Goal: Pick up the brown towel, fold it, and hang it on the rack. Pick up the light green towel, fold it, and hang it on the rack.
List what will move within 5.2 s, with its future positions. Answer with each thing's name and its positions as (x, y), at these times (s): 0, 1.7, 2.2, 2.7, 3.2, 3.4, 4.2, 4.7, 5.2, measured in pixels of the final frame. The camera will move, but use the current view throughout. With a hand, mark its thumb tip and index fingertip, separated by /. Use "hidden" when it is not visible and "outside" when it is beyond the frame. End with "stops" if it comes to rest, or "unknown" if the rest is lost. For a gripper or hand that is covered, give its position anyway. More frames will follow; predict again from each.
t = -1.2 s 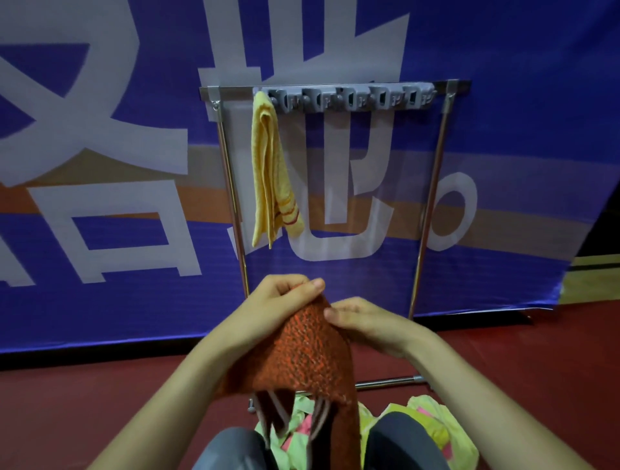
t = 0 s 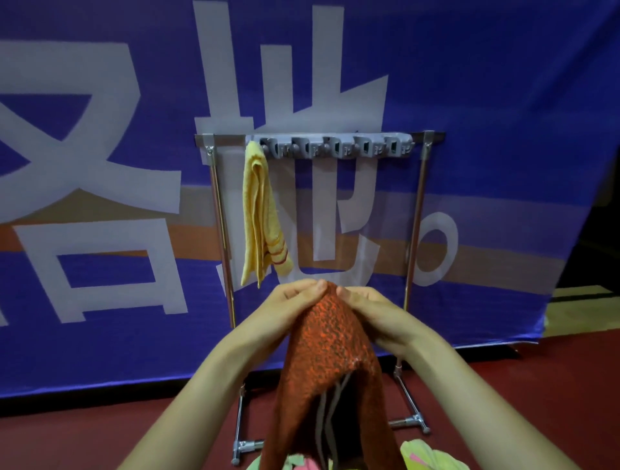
brown towel: (327, 378) (287, 183) (290, 208) stops
light green towel: (286, 463) (286, 463) (286, 463) (286, 463) (286, 463) (281, 462) (290, 408) (299, 358) (312, 353)
right hand: (331, 286)/(309, 304) (297, 138)/(290, 142) unknown

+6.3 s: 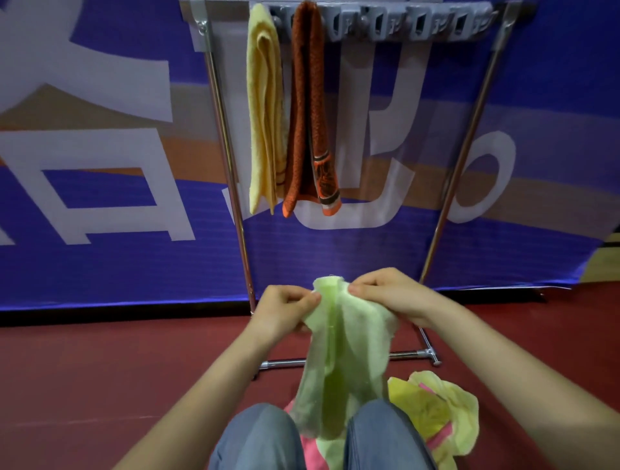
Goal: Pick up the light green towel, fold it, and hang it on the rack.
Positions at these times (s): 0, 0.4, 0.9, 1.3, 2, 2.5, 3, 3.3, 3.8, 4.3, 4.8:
light green towel: (342, 354) (323, 367) (322, 368) (315, 369) (325, 376) (315, 385) (326, 388) (324, 376) (320, 311) (320, 353) (311, 405)
left hand: (319, 292)/(323, 306) (318, 300)/(317, 310) (311, 302)/(311, 309) (301, 297)/(300, 311) (311, 292)/(323, 311) (310, 318)/(319, 325) (318, 326)/(331, 336) (296, 295)/(305, 305) (249, 192)/(254, 195) (258, 261)/(265, 277) (294, 297)/(301, 316)
right hand: (344, 289)/(347, 306) (318, 302)/(315, 315) (329, 325)/(321, 306) (339, 309)/(340, 316) (313, 300)/(317, 310) (316, 324)/(301, 320) (320, 332)/(313, 318) (338, 332)/(347, 338) (372, 203)/(371, 214) (360, 247)/(365, 257) (308, 313)/(302, 308)

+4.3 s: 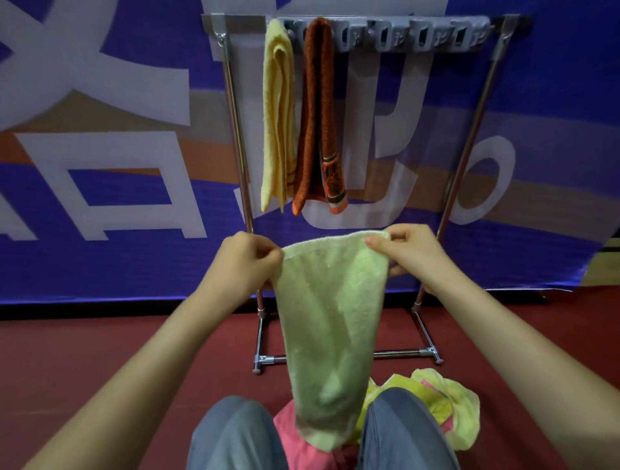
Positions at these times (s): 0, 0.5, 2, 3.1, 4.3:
light green towel: (329, 329) (320, 370) (305, 335) (340, 368) (336, 363)
left hand: (274, 249)/(279, 264) (304, 282)/(311, 300) (315, 240)/(316, 244) (345, 289)/(340, 303) (360, 282)/(339, 306)
right hand: (365, 239)/(370, 248) (317, 298)/(312, 293) (323, 322)/(314, 312) (328, 301)/(329, 314) (372, 327)/(349, 342)

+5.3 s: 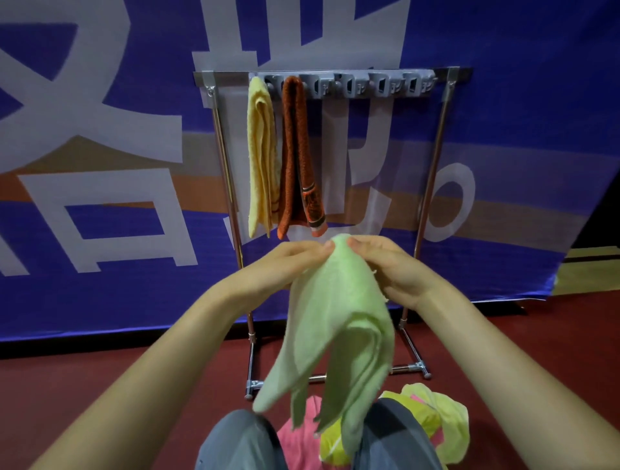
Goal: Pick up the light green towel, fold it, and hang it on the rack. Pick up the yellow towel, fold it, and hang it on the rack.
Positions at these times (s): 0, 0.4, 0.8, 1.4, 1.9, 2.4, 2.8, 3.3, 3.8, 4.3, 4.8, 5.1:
light green towel: (337, 331) (345, 295) (361, 233) (346, 152) (338, 150) (336, 157) stops
bright yellow towel with white trim: (412, 412) (412, 412) (412, 412) (412, 412) (412, 412) (412, 412) (412, 412) (412, 412) (362, 389) (356, 389) (338, 333) (329, 282)
left hand: (339, 235)/(349, 258) (338, 198)/(356, 213) (354, 158)/(364, 183) (331, 74)/(351, 91) (324, 68)/(315, 87) (341, 107)/(329, 110) (337, 238)/(339, 240) (339, 333)/(347, 346) (346, 362)/(353, 374) (337, 376)/(343, 385) (350, 344)/(350, 341) (342, 305)/(339, 302)
right hand: (341, 242)/(321, 250) (359, 229)/(344, 249) (374, 163)/(352, 169) (351, 92)/(338, 94) (332, 83)/(326, 94) (351, 121)/(347, 115) (365, 243)/(358, 240) (379, 363)/(377, 367) (389, 388)/(393, 387) (377, 387)/(379, 387) (353, 347)/(350, 345) (340, 305)/(340, 300)

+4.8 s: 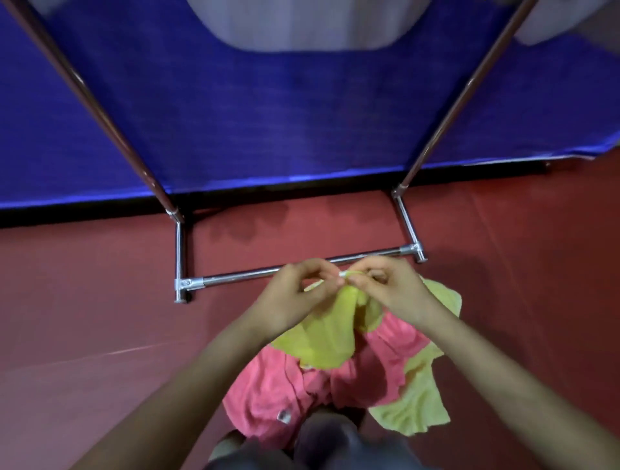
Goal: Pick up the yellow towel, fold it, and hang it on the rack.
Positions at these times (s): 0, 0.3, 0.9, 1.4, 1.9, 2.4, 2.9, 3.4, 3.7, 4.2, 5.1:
bright yellow towel with white trim: (329, 325) (355, 398) hidden hidden hidden hidden hidden hidden hidden hidden hidden
left hand: (343, 280)/(345, 277) (353, 250)/(346, 250) unknown
right hand: (346, 279)/(344, 281) (344, 242)/(353, 245) unknown

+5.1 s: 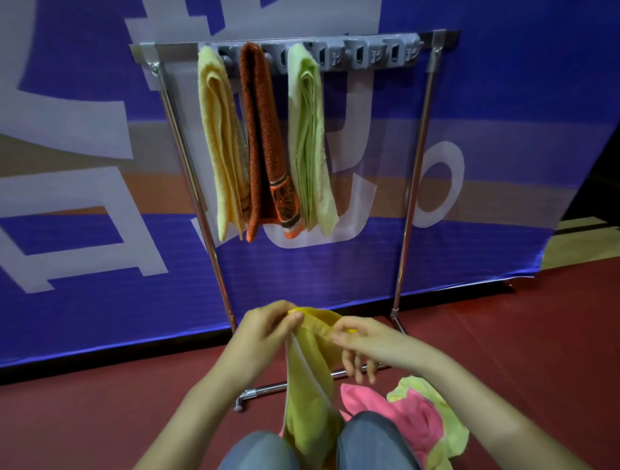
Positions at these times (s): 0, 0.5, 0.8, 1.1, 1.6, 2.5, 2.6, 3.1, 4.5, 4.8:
bright yellow towel with white trim: (312, 383) (303, 370) (304, 286) (317, 332) (307, 355) (304, 399) (302, 394) (290, 392) (260, 388) (311, 433)
left hand: (301, 310)/(299, 329) (256, 298)/(247, 322) (215, 179)/(205, 191) (244, 246)/(236, 256) (253, 251)/(250, 276) (291, 299)/(305, 300) (284, 298)/(300, 298) (307, 306)/(284, 249) (192, 332)/(194, 309) (305, 365)/(312, 338)
right hand: (326, 333)/(330, 340) (350, 305)/(354, 310) (351, 169)/(338, 149) (349, 231)/(354, 230) (350, 245)/(357, 248) (319, 299)/(310, 287) (322, 299)/(320, 277) (292, 304)/(281, 306) (318, 374)/(311, 382) (294, 367)/(286, 378)

